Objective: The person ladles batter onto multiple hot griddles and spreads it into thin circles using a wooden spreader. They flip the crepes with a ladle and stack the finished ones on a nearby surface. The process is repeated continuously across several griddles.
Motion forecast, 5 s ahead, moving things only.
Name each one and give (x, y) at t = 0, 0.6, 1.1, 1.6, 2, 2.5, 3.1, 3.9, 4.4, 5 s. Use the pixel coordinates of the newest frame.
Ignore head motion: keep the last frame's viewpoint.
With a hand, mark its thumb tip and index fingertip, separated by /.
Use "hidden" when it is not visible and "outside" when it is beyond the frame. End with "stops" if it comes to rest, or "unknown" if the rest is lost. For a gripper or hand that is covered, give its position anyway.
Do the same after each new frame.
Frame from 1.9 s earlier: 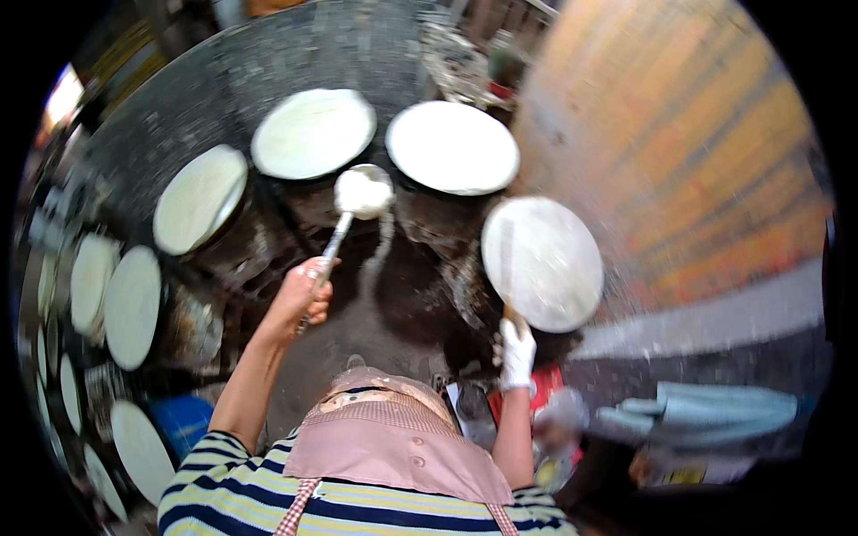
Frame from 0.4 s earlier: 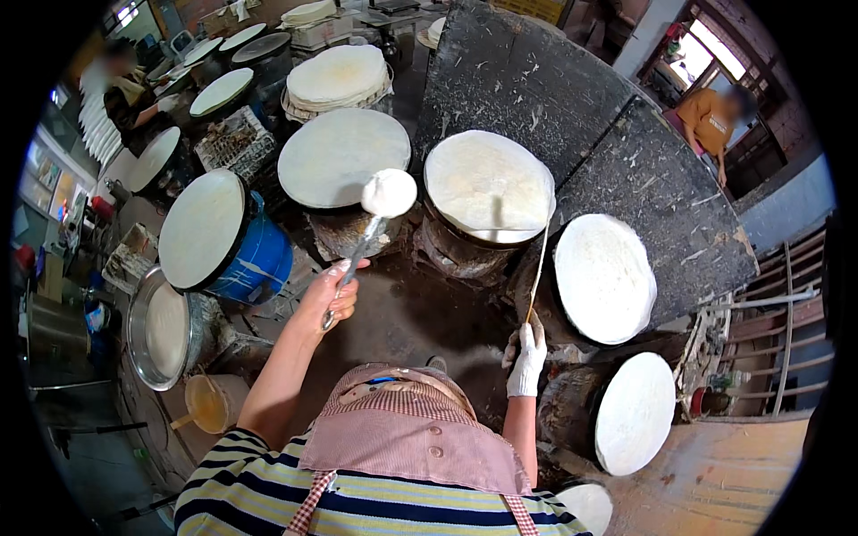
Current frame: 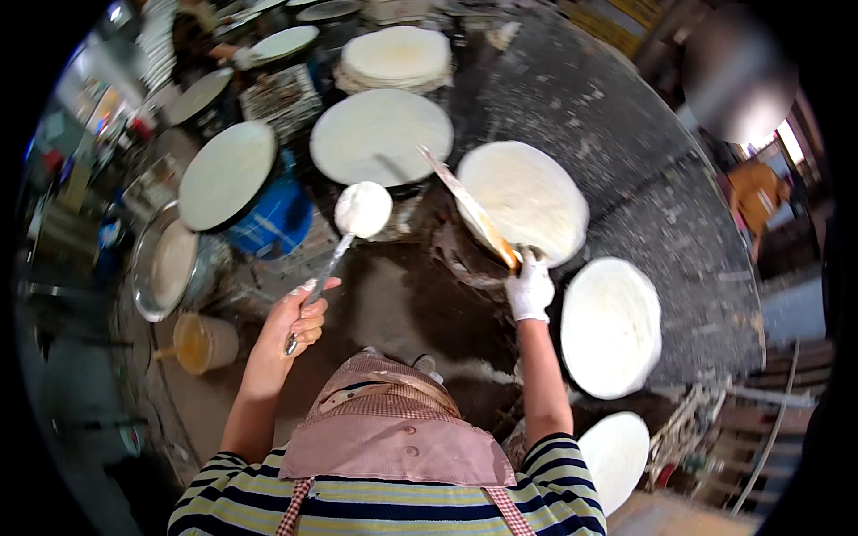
metal ladle: (343, 245) (254, 230) (212, 161) (264, 142) (241, 112) (283, 111) (502, 128) (551, 213) (517, 150) (472, 138)
long wooden spreader: (472, 210) (526, 122) outside (485, 64) (465, 57) (473, 78) (553, 275) (538, 287) (548, 243) (555, 231)
thin round crepe: (523, 201) (524, 160) (454, 46) (405, 64) (402, 70) (400, 56) stops
left hand: (309, 285)/(334, 284) (229, 277)/(252, 268) (184, 214)/(208, 210) (224, 174)/(250, 182) (200, 159)/(227, 150) (251, 137)/(274, 140) (463, 134)/(481, 155) (511, 225)/(517, 215) (489, 164)/(495, 173) (425, 143)/(436, 159)
right hand: (516, 272)/(521, 251) (585, 176)/(591, 171) (506, 5)/(512, 13) (456, 75)/(455, 79) (440, 82)/(447, 86) (456, 113)/(455, 119) (515, 314)/(507, 310) (490, 310)/(500, 312) (512, 260)/(515, 266) (526, 254)/(530, 256)

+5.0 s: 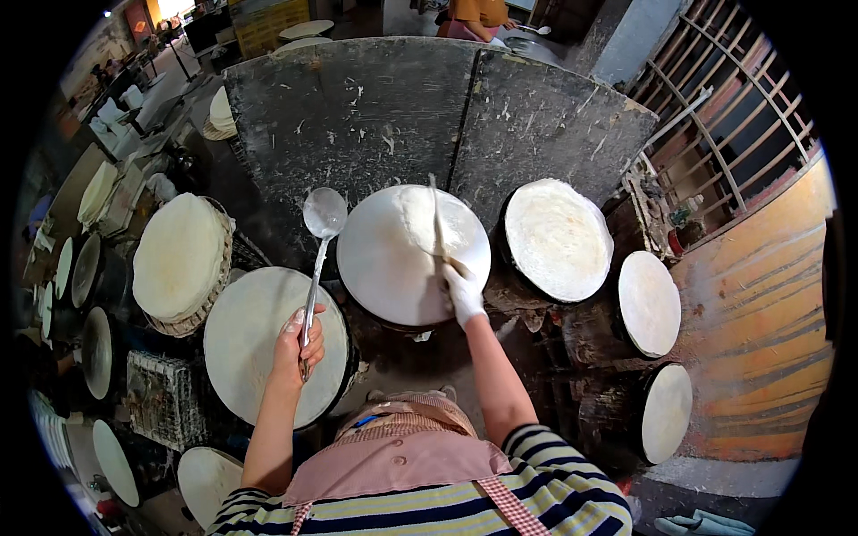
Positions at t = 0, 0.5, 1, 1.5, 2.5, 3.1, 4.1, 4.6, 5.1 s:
metal ladle: (319, 260) (304, 275) (291, 288) (289, 333) (332, 373) (336, 309) (316, 389) (335, 385) (371, 382)
long wooden spreader: (438, 228) (400, 233) (401, 269) (423, 243) (390, 235) (413, 282) (416, 285) (426, 290) (446, 281)
left hand: (299, 311)/(321, 311) (289, 332)/(311, 330) (279, 344)/(299, 339) (294, 392)/(311, 380) (353, 421)/(362, 408) (351, 354)/(350, 348) (333, 438)/(338, 419) (350, 437)/(358, 419) (388, 429)/(392, 411)
right hand: (445, 270)/(444, 263) (422, 270)/(419, 266) (436, 309)/(435, 301) (451, 266)/(442, 260) (440, 261)/(429, 258) (470, 296)/(459, 289) (411, 334)/(411, 327) (446, 331)/(443, 329) (477, 324)/(466, 316)

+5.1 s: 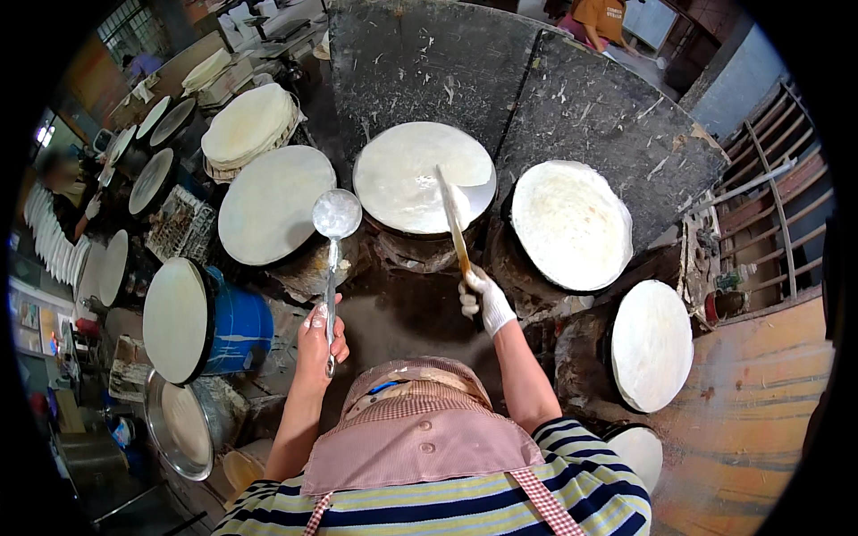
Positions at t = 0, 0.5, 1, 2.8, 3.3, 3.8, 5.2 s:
metal ladle: (332, 261) (349, 247) (345, 222) (395, 213) (370, 168) (392, 192) (362, 247)
long wooden spreader: (453, 224) (429, 221) (471, 202) (429, 213) (428, 206) (464, 233) (635, 204)
left hand: (322, 309)/(337, 299) (336, 298)/(350, 290) (327, 270)/(346, 265) (380, 233)/(394, 237) (343, 192)/(366, 190) (352, 220)/(377, 219) (351, 286)/(370, 282)
right hand: (464, 276)/(459, 268) (463, 259)/(462, 237) (472, 249)/(484, 229) (436, 259)/(432, 251) (447, 258)/(455, 246) (465, 285)/(469, 276) (624, 250)/(627, 254)

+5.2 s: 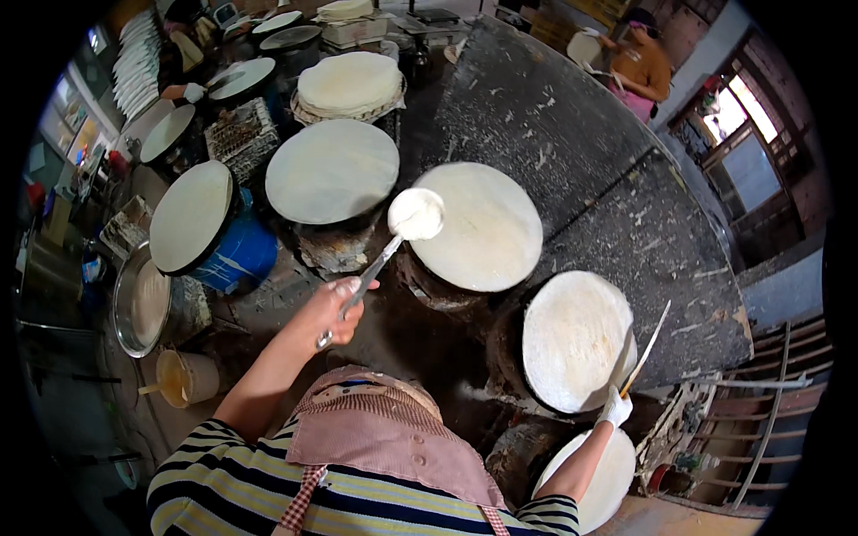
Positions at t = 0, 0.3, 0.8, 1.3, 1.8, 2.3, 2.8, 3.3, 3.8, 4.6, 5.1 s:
metal ladle: (385, 255) (361, 279) (267, 222) (237, 193) (234, 201) (240, 194) (249, 174) (292, 135) (506, 288) (599, 350) (583, 252)
long wooden spreader: (648, 348) (684, 296) (563, 68) (333, 40) (321, 109) (345, 100) (399, 78) (466, 227) (506, 345) (568, 399) (581, 379)
thin round crepe with browned center: (578, 340) (612, 336) (552, 162) (370, 21) (344, 83) (351, 85) stops
left hand: (355, 284)/(374, 289) (325, 298)/(346, 308) (232, 252)/(255, 258) (201, 236)/(226, 234) (204, 237)/(228, 236) (205, 233)/(229, 232) (208, 203)/(233, 209) (270, 147)/(286, 154) (464, 285)/(477, 304) (562, 347)/(572, 336) (553, 257)/(553, 269)
right hand: (614, 384)/(615, 389) (654, 357)/(659, 365) (584, 97)/(600, 102) (397, 47)/(398, 38) (370, 112)/(368, 107) (393, 111)/(391, 105) (399, 132)/(405, 125) (425, 294)/(433, 284) (471, 398)/(481, 386) (517, 407)/(525, 406) (546, 384)/(551, 384)

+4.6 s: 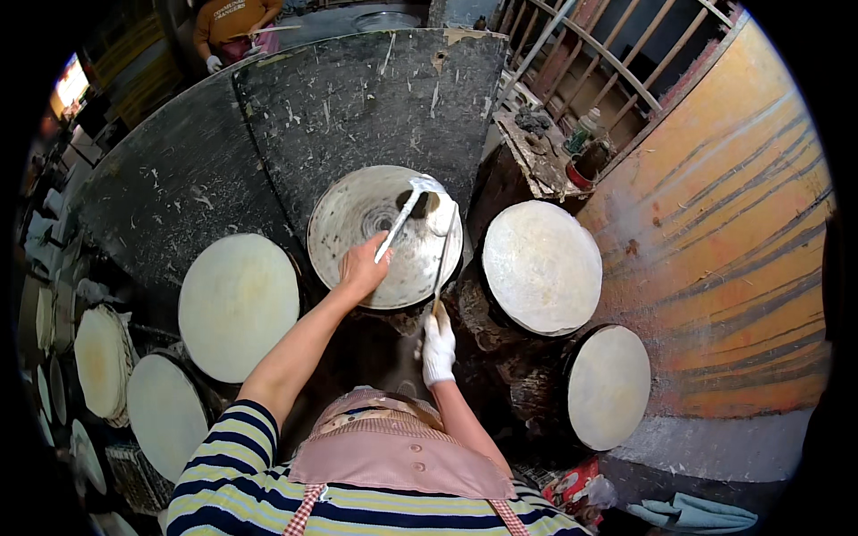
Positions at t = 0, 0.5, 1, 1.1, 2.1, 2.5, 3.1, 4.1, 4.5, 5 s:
metal ladle: (406, 210) (296, 202) (274, 238) (277, 239) (267, 288) (271, 298) (285, 324) (307, 302) (263, 358) (282, 365)
long wooden spreader: (444, 260) (431, 234) (403, 208) (381, 214) (424, 194) (392, 237) (346, 212) (340, 279) (349, 281) (411, 283)
left hand: (386, 252)/(380, 235) (287, 239)/(301, 240) (262, 275)/(280, 277) (266, 275)/(284, 278) (269, 326)/(284, 324) (278, 333)/(289, 329) (297, 361)/(306, 354) (323, 367)/(322, 347) (282, 411)/(288, 392) (297, 413)/(304, 395)
right hand: (430, 317)/(435, 305) (421, 276)/(425, 267) (412, 258)/(415, 249) (395, 263)/(399, 254) (434, 234)/(431, 228) (431, 273)/(423, 266) (394, 241)/(386, 237) (347, 325)/(348, 304) (355, 329)/(355, 318) (406, 333)/(406, 326)

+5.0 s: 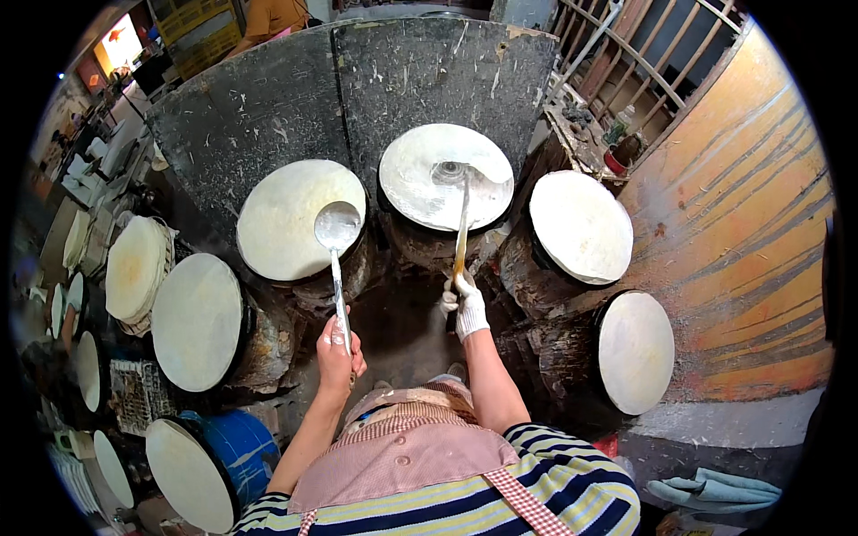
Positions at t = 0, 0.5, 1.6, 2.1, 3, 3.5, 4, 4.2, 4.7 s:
metal ladle: (337, 272) (372, 269) (377, 231) (362, 223) (372, 231) (384, 236) (394, 218) (394, 228) (362, 202)
long wooden spreader: (463, 228) (425, 251) (489, 188) (502, 201) (442, 200) (450, 193) (467, 211) (421, 217) (417, 219)
left hand: (340, 321)/(349, 309) (376, 316)/(382, 307) (376, 275)/(384, 269) (359, 269)/(371, 264) (361, 270)/(375, 271) (381, 269)/(392, 271) (393, 247)/(402, 250) (391, 253)/(404, 253) (356, 245)/(371, 245)
right hand: (453, 274)/(453, 268) (453, 300)/(447, 294) (498, 227)/(502, 215) (482, 242)/(485, 234) (452, 245)/(452, 240) (469, 234)/(467, 228) (482, 259)/(478, 252) (442, 265)/(437, 259) (444, 265)/(443, 258)

